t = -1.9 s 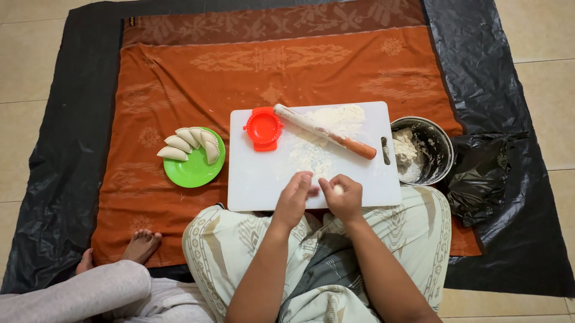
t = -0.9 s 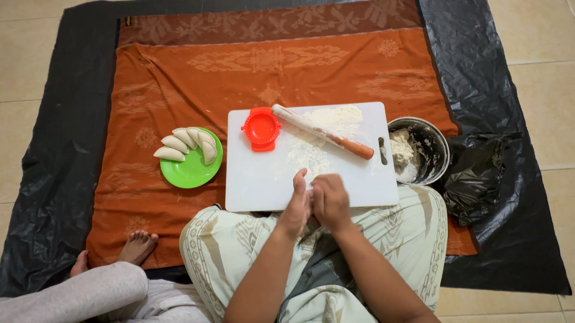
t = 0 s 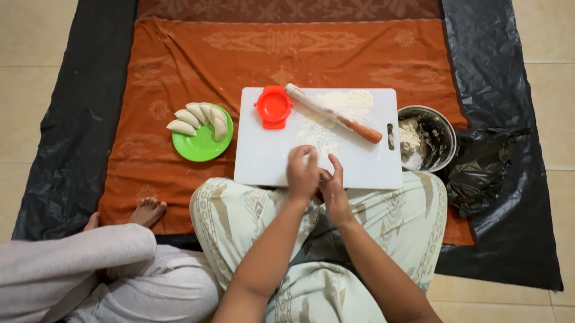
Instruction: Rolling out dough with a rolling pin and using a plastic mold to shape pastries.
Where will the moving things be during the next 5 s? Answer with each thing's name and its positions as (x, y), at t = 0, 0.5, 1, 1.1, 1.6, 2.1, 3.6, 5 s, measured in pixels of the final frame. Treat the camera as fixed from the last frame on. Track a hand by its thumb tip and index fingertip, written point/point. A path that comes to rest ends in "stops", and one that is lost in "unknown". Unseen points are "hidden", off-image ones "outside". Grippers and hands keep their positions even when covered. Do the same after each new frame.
small piece of white dough: (324, 171) (328, 170) (329, 157) (326, 150) (325, 149) (325, 149) hidden hidden
floury wooden rolling pin: (333, 114) (333, 114) (333, 114) (333, 114) (329, 111) (323, 133) (283, 92) (285, 104)
red plastic pastry mold: (274, 107) (274, 107) (274, 107) (274, 107) (268, 99) (261, 103) stops
left hand: (315, 152)/(316, 152) (318, 141)/(328, 149) (277, 122)/(264, 118) (264, 117)/(249, 112) (272, 123)/(267, 115) (292, 147)/(294, 129) (277, 130)/(271, 132) (274, 137)/(266, 138)
right hand: (337, 181)/(330, 154) (334, 176)/(329, 156) (317, 150)/(328, 159) (314, 148)/(324, 146) (344, 137)/(354, 118) (346, 141)/(344, 131) (331, 129)/(331, 117) (337, 135)/(335, 133)

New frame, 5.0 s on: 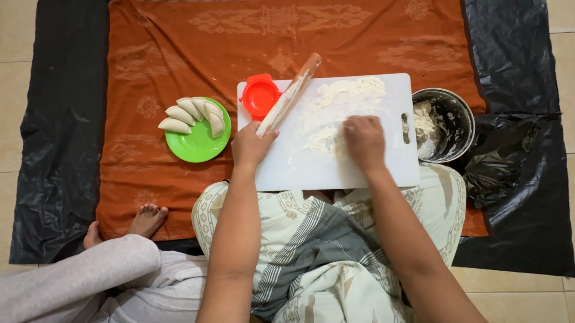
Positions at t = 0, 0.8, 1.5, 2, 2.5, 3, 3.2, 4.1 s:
floury wooden rolling pin: (287, 97) (293, 94) (291, 93) (290, 89) (293, 95) (293, 94) (294, 93) (298, 92)
right hand: (347, 127)/(344, 125) (359, 121)/(355, 117) (360, 130)/(359, 127) (314, 172)/(308, 164) (322, 152)/(315, 143) (377, 127)/(373, 122) (330, 121)/(324, 119) (357, 131)/(354, 124)

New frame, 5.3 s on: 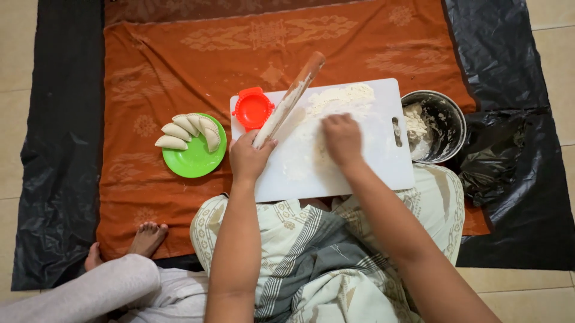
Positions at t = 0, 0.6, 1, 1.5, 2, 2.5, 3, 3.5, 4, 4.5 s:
small piece of white dough: hidden hidden hidden hidden (319, 155) (325, 163) (336, 155) stops
floury wooden rolling pin: (288, 102) (295, 106) (295, 107) (298, 110) (300, 112) (302, 112) (335, 158) (336, 147) (337, 152) (335, 166)
left hand: (274, 143)/(266, 138) (278, 144)/(268, 138) (278, 145)/(267, 137) (280, 146)/(269, 138) (280, 148)/(269, 139) (283, 149)/(274, 143) (316, 169)/(310, 153) (315, 122)/(302, 104) (315, 126)/(300, 107) (312, 158)/(303, 139)
right hand: (327, 123)/(324, 126) (339, 154)/(330, 139) (322, 145)/(312, 132) (359, 154)/(352, 139) (329, 160)/(319, 155) (317, 172)/(330, 146) (359, 141)/(368, 132) (354, 117)/(367, 100) (362, 121)/(370, 107) (351, 148)/(359, 132)

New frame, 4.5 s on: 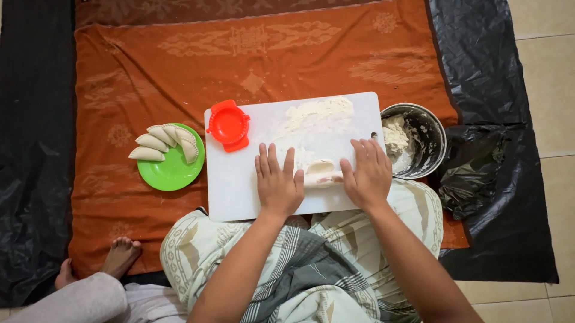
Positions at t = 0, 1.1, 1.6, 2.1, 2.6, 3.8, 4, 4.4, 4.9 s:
small piece of white dough: (321, 171) (321, 171) (321, 171) (329, 165) (325, 162) (332, 160) stops
floury wooden rolling pin: (325, 179) (329, 149) (327, 144) (275, 112) (305, 128) (340, 147) (340, 151) (348, 141) (341, 154)
left hand: (301, 170)/(293, 150) (312, 126)/(295, 106) (303, 167)/(290, 156) (270, 155)/(265, 152) (286, 166)/(277, 160) (325, 138)/(300, 115) (325, 146)/(299, 124) (333, 120)/(309, 95) (326, 143)/(303, 122)
right hand: (342, 161)/(350, 143) (339, 116)/(356, 97) (356, 166)/(367, 152) (338, 159)/(337, 160) (324, 168)/(331, 150) (344, 115)/(356, 98) (343, 126)/(355, 109) (353, 108)/(363, 89) (346, 128)/(355, 113)

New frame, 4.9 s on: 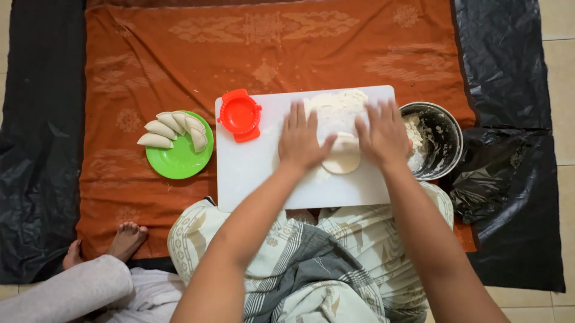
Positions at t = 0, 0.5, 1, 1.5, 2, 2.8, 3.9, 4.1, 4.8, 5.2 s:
small piece of white dough: (341, 154) (341, 154) (341, 154) (341, 154) (330, 156) (328, 158) stops
floury wooden rolling pin: (350, 148) (351, 173) (314, 127) (319, 125) (302, 111) (304, 110) (329, 151) (333, 145) (331, 164) (333, 140)
left hand: (336, 137)/(313, 114) (331, 185)/(313, 149) (293, 161)/(278, 152) (296, 159)/(283, 153) (290, 149)/(283, 152) (291, 148)/(282, 148) (309, 132)/(288, 110) (313, 122)/(294, 97) (322, 165)/(293, 138) (320, 120)/(296, 94)
right hand: (357, 122)/(367, 107) (369, 172)/(371, 155) (378, 141)/(394, 126) (382, 138)/(394, 133) (332, 155)/(338, 129) (320, 172)/(335, 139) (345, 117)/(357, 97) (352, 106)/(362, 87) (345, 149)/(357, 131) (344, 106)/(354, 86)

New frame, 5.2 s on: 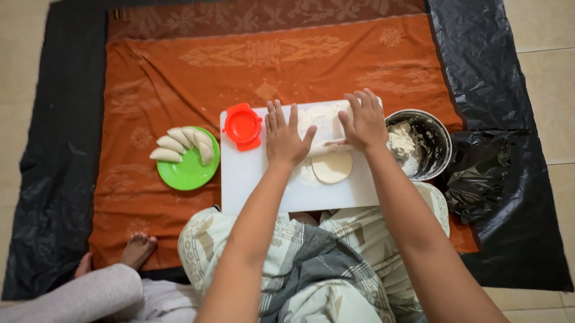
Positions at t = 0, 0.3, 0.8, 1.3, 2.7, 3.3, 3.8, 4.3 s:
small piece of white dough: (332, 163) (332, 163) (328, 155) (328, 152) (331, 158) stops
floury wooden rolling pin: (331, 146) (325, 156) (304, 123) (282, 110) (337, 160) (336, 163) (335, 156) (334, 139)
left hand: (317, 128)/(294, 106) (322, 163)/(301, 140) (293, 152)/(280, 149) (278, 145)/(271, 147) (316, 173)/(305, 157) (323, 167)/(306, 142) (320, 156)/(298, 129) (317, 120)/(293, 98)
right hand: (339, 113)/(346, 96) (341, 146)/(348, 121) (326, 173)/(324, 157) (324, 170)/(324, 167) (359, 151)/(369, 139) (345, 165)/(363, 140) (345, 159)/(363, 132) (345, 123)/(362, 103)

